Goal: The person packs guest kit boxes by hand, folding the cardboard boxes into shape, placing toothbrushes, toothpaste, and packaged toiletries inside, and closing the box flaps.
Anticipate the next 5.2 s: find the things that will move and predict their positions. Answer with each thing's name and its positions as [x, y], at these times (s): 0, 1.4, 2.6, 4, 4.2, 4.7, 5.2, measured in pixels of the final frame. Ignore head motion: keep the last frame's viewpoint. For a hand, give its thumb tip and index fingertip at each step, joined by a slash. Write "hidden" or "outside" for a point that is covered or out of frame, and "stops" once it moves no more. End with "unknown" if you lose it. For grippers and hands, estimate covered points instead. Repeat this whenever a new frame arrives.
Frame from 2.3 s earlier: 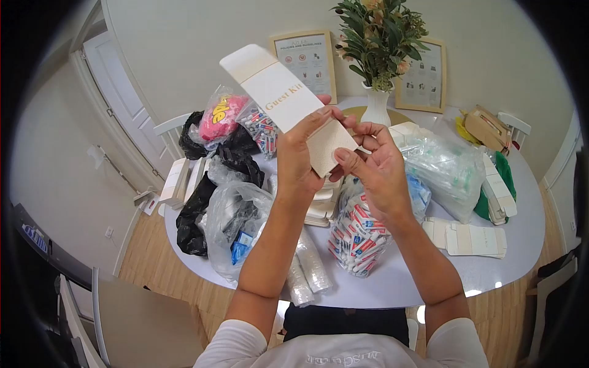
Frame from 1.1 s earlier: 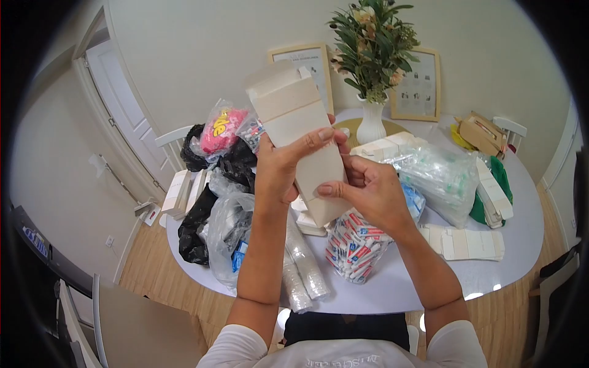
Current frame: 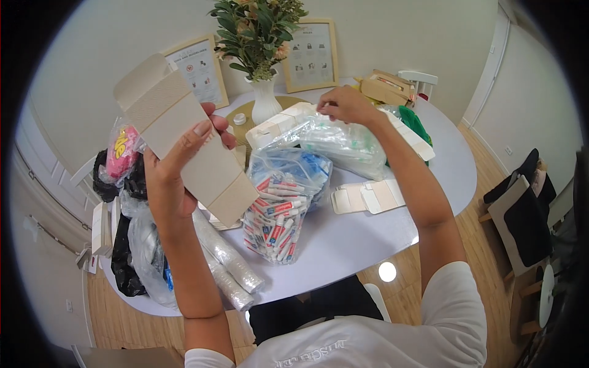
white Guest Kit box: [189, 147] [197, 146] [186, 145] [93, 277] [104, 282] [120, 279] [121, 281]
wrapped toothbrush: [318, 118] [169, 67] hidden hidden hidden hidden hidden
round white soap: hidden hidden hidden hidden hidden [85, 239] [102, 253]
left hand: [208, 125]/[207, 107] [211, 134]/[211, 125] [204, 140]/[206, 126] [93, 265]/[95, 262] [106, 272]/[103, 266] [122, 270]/[121, 263] [124, 270]/[123, 263]
right hand: [327, 117]/[326, 116] [166, 45]/[172, 32] [283, 180]/[273, 172] [141, 265]/[137, 259] [140, 261]/[136, 258] [87, 238]/[86, 228] [116, 273]/[117, 272]

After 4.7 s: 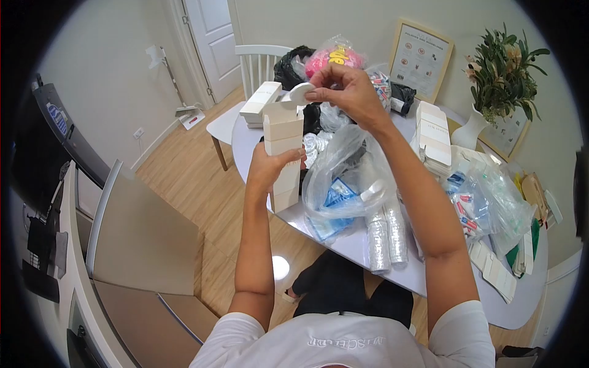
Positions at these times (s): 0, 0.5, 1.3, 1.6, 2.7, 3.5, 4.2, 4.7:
white Guest Kit box: [284, 156] [287, 158] [284, 156] [354, 180] [478, 236] [459, 281] [461, 290] [465, 299]
round white soap: [302, 94] [292, 120] hidden hidden hidden hidden hidden hidden
blue toiletry sachet: [339, 194] [339, 194] [373, 152] [453, 141] [491, 208] hidden hidden hidden
left hand: [302, 152]/[299, 145] [307, 154]/[302, 147] [309, 159]/[307, 142] [383, 207]/[383, 181] [491, 266]/[490, 221] [451, 230]/[476, 254] [463, 253]/[479, 266] [473, 247]/[475, 277]
right hand: [309, 95]/[313, 88] [332, 154]/[326, 152] [378, 142]/[380, 135] [473, 126]/[464, 112] [509, 222]/[518, 212] [476, 271]/[492, 249] [500, 237]/[487, 237] [490, 272]/[482, 261]

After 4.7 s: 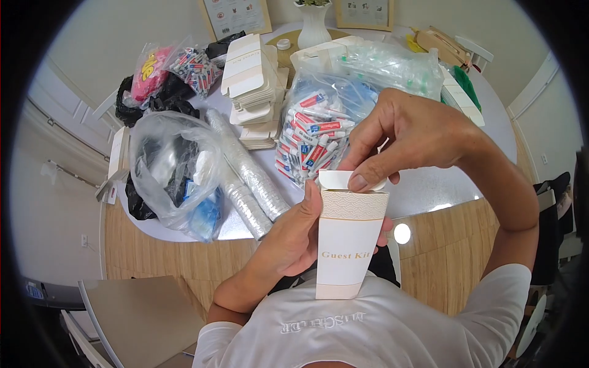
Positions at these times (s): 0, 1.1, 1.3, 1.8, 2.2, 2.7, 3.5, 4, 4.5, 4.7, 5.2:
white Guest Kit box: [348, 239] [319, 238] [315, 240] [318, 250] [325, 247] [333, 239] [324, 245] [329, 244] [321, 246] [324, 248] [331, 244]
left hand: [303, 169]/[370, 188] [280, 196]/[294, 173] [278, 194]/[287, 182] [287, 207]/[292, 195] [303, 222]/[302, 184] [348, 237]/[350, 206] [341, 244]/[335, 203] [344, 244]/[337, 208] [338, 246]/[330, 206] [340, 246]/[333, 206] [347, 248]/[338, 210]
right hand: [359, 187]/[344, 175] [328, 221]/[308, 188] [326, 217]/[306, 190] [328, 221]/[314, 192] [323, 202]/[316, 185] [311, 182]/[310, 173] [323, 213]/[301, 193] [317, 190]/[307, 183] [332, 221]/[305, 201] [326, 214]/[305, 195] [328, 185]/[317, 184]

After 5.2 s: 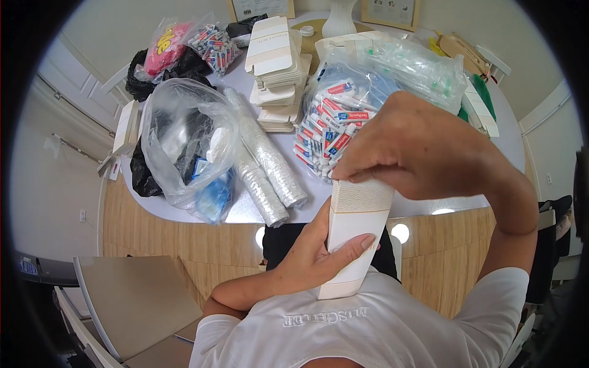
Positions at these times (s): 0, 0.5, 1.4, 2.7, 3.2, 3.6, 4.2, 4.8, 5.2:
white Guest Kit box: [355, 236] [350, 236] [324, 61] [313, 12] [337, 17] [347, 27] [348, 38] [319, 18] [319, 27]
left hand: [368, 241]/[362, 201] [363, 240]/[359, 200] [331, 96]/[308, 5] [312, 42]/outside [333, 54]/[383, 3] [342, 68]/[380, 24] [343, 67]/[373, 13] [336, 43]/outside [335, 47]/outside
right hand: [362, 174]/[350, 172] [355, 180]/[343, 176] [383, 41]/[382, 28] [386, 7]/[382, 5] [405, 13]/[399, 6] [408, 30]/[401, 20] [393, 39]/[394, 34] outside outside

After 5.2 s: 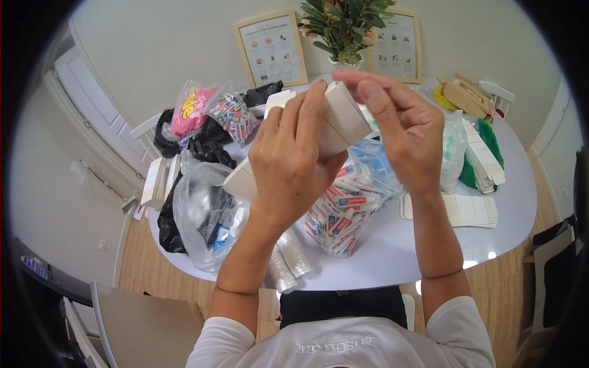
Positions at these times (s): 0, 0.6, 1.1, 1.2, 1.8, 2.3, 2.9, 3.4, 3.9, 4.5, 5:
white Guest Kit box: [308, 138] [308, 136] [329, 143] [330, 143] [333, 148] [344, 159] [329, 153] [348, 198] [346, 184] [159, 159] [169, 174]
left hand: [329, 145]/[320, 83] [328, 147]/[327, 83] [339, 170]/[372, 143] [340, 174]/[373, 146] [338, 187]/[366, 154] [349, 198]/[374, 173] [378, 175]/[294, 87] [354, 144]/[314, 81] [351, 147]/[318, 85] [149, 163]/[143, 153] [163, 153]/[156, 146]
right hand: [356, 96]/[344, 80] [350, 104]/[344, 75] [376, 110]/[363, 94] [381, 113]/[367, 97] [368, 132]/[359, 112] [375, 132]/[364, 117] [384, 180]/[376, 116] [375, 132]/[361, 96] [383, 106]/[377, 79] [399, 91]/[380, 78] [406, 81]/[393, 70]

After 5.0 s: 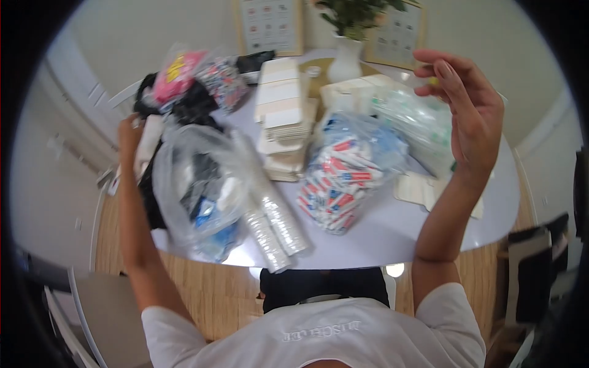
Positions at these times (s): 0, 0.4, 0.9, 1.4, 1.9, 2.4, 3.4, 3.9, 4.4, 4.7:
white Guest Kit box: [446, 199] [446, 199] [446, 198] [479, 154] [294, 15] [329, 122] [263, 74] [278, 69] [284, 66] [260, 70]
left hand: [142, 120]/[136, 112] [201, 110]/[208, 84] [378, 198]/[397, 177] [412, 177]/[420, 140] [298, 34]/[301, 22] [265, 15]/[312, 15] [247, 31]/[288, 35] [299, 42]/[311, 45] [311, 34]/[319, 39] [249, 28]/[272, 30]
right hand: [444, 65]/[429, 52] [484, 129]/[482, 127] [454, 219]/[451, 183] [474, 196]/[477, 146] [386, 80]/[377, 32] [408, 57]/[416, 55] [318, 143]/[316, 95] [332, 112]/[326, 74] [346, 103]/[344, 62] [339, 121]/[336, 71]

